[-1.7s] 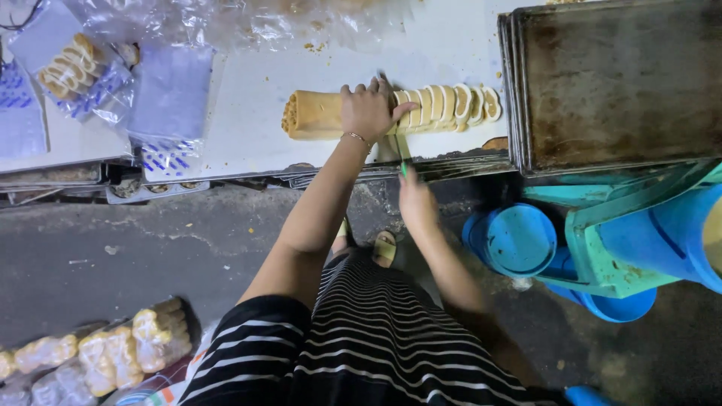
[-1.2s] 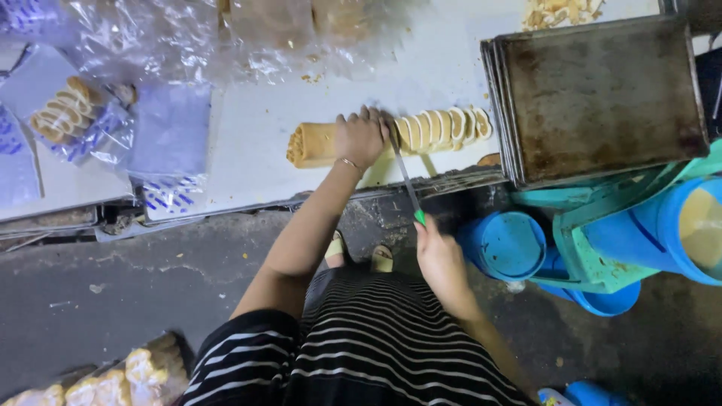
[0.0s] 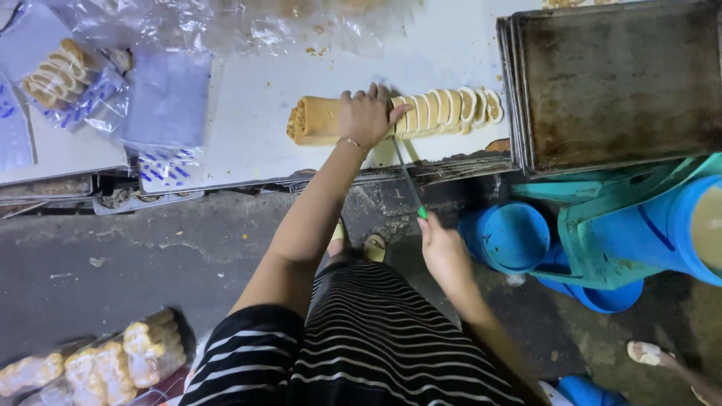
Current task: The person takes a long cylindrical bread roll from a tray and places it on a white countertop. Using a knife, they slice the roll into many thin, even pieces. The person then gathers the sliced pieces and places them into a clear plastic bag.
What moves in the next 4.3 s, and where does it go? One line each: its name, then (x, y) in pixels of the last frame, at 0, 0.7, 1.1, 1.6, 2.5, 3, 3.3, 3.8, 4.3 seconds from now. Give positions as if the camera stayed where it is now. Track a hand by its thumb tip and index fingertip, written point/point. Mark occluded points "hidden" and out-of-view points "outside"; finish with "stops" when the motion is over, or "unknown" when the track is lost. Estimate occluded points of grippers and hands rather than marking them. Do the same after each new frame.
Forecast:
green-handled knife: (407, 177) (491, 159) (376, 33) (340, 11) (367, 30) (434, 86) (401, 133) (390, 134) (384, 122)
long bread roll: (393, 115) (399, 112) (393, 116) (377, 113) (399, 108) (402, 112) (394, 112) stops
left hand: (407, 104)/(381, 87) (392, 96)/(385, 80) (352, 103)/(348, 96) (347, 102)/(347, 94) (339, 92)/(338, 85) (336, 103)/(330, 90) (378, 96)/(367, 100) (380, 98)/(372, 100) (392, 99)/(368, 85)
right hand: (416, 214)/(417, 212) (507, 221)/(499, 214) (399, 92)/(400, 102) (373, 75)/(376, 66) (408, 89)/(410, 82) (445, 139)/(441, 132) (409, 192)/(411, 183) (395, 184)/(400, 183) (394, 167)/(398, 171)

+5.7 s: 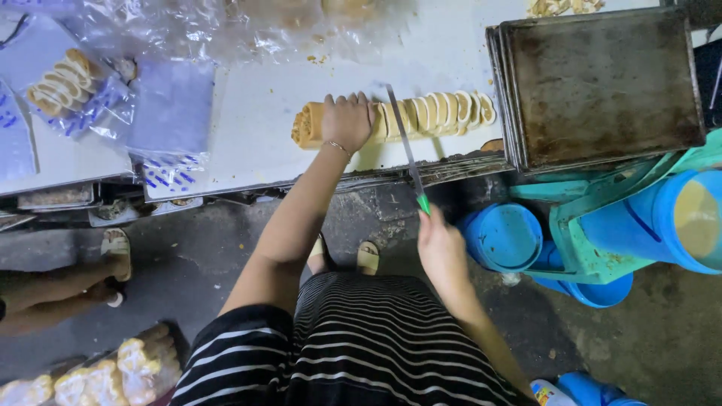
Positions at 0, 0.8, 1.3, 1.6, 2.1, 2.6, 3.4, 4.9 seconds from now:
green-handled knife: (408, 158) (374, 131) (387, 167) (370, 129) (392, 153) (381, 161) (379, 178) (359, 151)
left hand: (371, 106)/(362, 98) (383, 107)/(360, 91) (383, 106)/(360, 92) (386, 108)/(360, 90) (364, 106)/(352, 96) (362, 107)/(350, 94) (372, 109)/(349, 94) (361, 108)/(340, 97)
right hand: (421, 221)/(426, 216) (381, 169)/(386, 172) (395, 205)/(399, 203) (378, 172)/(382, 174) (406, 210)/(410, 207) (390, 193)/(392, 201) (386, 215)/(392, 213) (369, 186)/(377, 195)

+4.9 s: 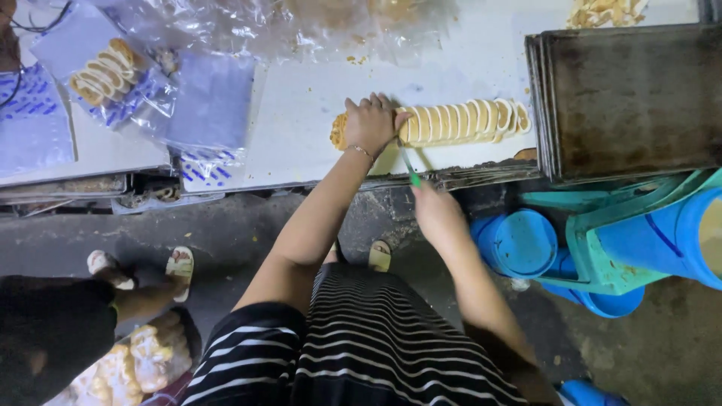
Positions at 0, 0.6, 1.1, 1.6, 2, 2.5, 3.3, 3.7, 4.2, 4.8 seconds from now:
green-handled knife: (404, 156) (401, 163) (429, 193) (385, 118) (384, 120) (397, 167) (405, 165) (374, 119) (374, 135) (388, 176)
left hand: (404, 112)/(380, 99) (405, 113)/(381, 99) (390, 109)/(380, 100) (384, 113)/(372, 99) (395, 109)/(373, 96) (393, 110)/(371, 99) (373, 105)/(362, 102) (374, 107)/(365, 92) (386, 109)/(364, 91) (384, 105)/(364, 92)
right hand: (412, 191)/(418, 200) (404, 201)/(408, 200) (443, 253)/(444, 246) (395, 162)/(400, 169) (391, 163)/(397, 168) (401, 200)/(403, 197) (416, 232)/(418, 223) (383, 155)/(385, 156) (382, 172)/(387, 172) (394, 214)/(398, 210)

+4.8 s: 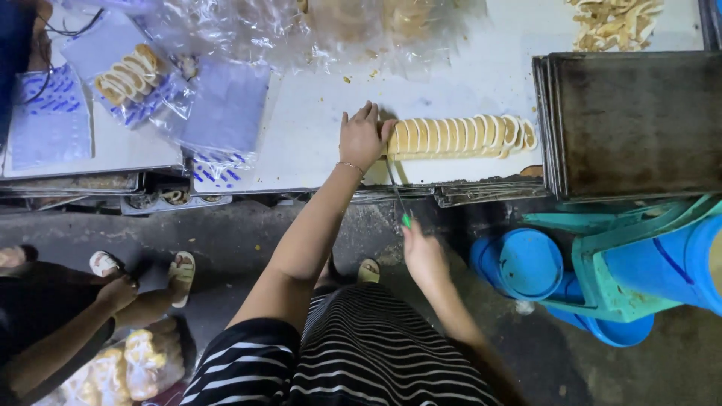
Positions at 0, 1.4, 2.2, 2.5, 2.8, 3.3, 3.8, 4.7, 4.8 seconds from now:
green-handled knife: (396, 189) (383, 162) (381, 177) (386, 206) (393, 169) (367, 123) (373, 167) (371, 186) (382, 215)
left hand: (395, 121)/(375, 108) (374, 121)/(365, 105) (371, 116)/(363, 103) (372, 112)/(364, 100) (365, 114)/(363, 100) (363, 120)/(355, 99) (363, 121)/(357, 102) (359, 114)/(352, 98) (359, 111)/(351, 93)
right hand: (400, 227)/(404, 224) (388, 201)/(390, 197) (382, 210)/(387, 206) (398, 255)/(402, 248) (397, 228)/(401, 221) (377, 164)/(380, 169) (379, 199)/(383, 200) (376, 220)/(379, 211) (393, 265)/(398, 254)

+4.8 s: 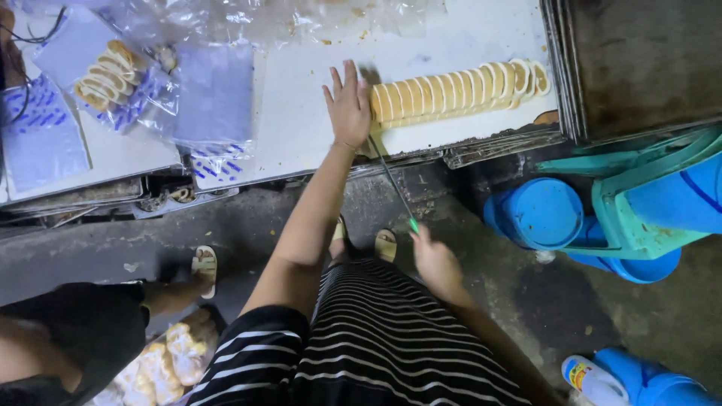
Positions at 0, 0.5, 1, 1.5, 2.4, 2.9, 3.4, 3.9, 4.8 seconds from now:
green-handled knife: (395, 187) (381, 148) (448, 132) (403, 146) (376, 156) (365, 128) (377, 172) (370, 157) (368, 157)
browned bread end piece: hidden (353, 112) (352, 101) (328, 55) (318, 42) stops
browned bread end piece: hidden hidden hidden hidden hidden hidden (352, 121) (351, 119) (314, 62)
left hand: (356, 79)/(345, 61) (361, 119)/(353, 100) (360, 126)/(351, 78) (338, 68)/(322, 39) (357, 135)/(353, 103) (356, 135)/(353, 103) (356, 134)/(353, 102) (357, 133)/(353, 100) (315, 78)/(310, 53)
right hand: (412, 236)/(416, 225) (390, 207)/(395, 200) (442, 195)/(442, 190) (415, 209)/(413, 202) (384, 213)/(392, 205) (372, 177)/(376, 172) (383, 211)/(388, 204) (375, 199)/(381, 191) (380, 220)/(384, 208)

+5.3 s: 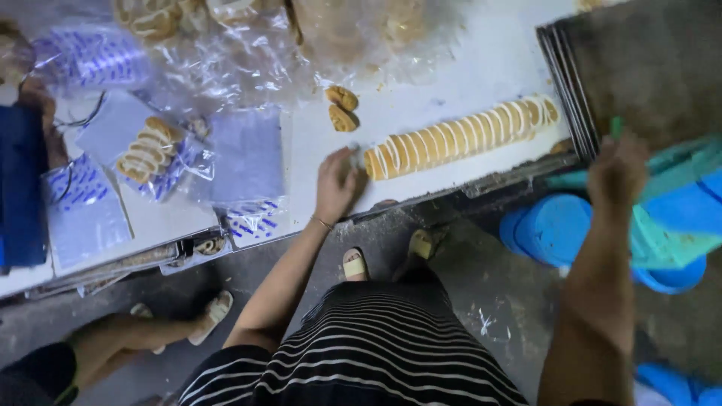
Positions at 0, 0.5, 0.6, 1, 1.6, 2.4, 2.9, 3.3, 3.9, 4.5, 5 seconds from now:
green-handled knife: (616, 118) (637, 36) stops
long bread roll: (460, 136) (471, 122) (463, 98) (445, 88) stops
clear plastic bag: (247, 164) (247, 164) (247, 164) (248, 172) (327, 164) (313, 136) (267, 161) stops
small bunch of bread slices: hidden hidden hidden hidden hidden hidden (406, 88) (438, 147) (441, 147) (449, 141) (449, 144)
left hand: (355, 172)/(356, 150) (420, 157)/(384, 128) (412, 135)/(377, 107) (278, 189)/(263, 180) (317, 164)/(319, 158) (301, 147)/(309, 126) (398, 143)/(407, 138) (438, 163)/(410, 149) (447, 165)/(420, 130) (447, 158)/(428, 124) (453, 167)/(432, 127)
right hand: (609, 139)/(617, 134) (485, 135)/(525, 81) (480, 115)/(517, 64) (480, 117)/(510, 79) (330, 156)/(327, 153) (368, 144)/(365, 129) (430, 127)/(398, 79) (438, 160)/(450, 139) (441, 158)/(453, 137) (445, 152)/(461, 133) (465, 135)/(482, 127)

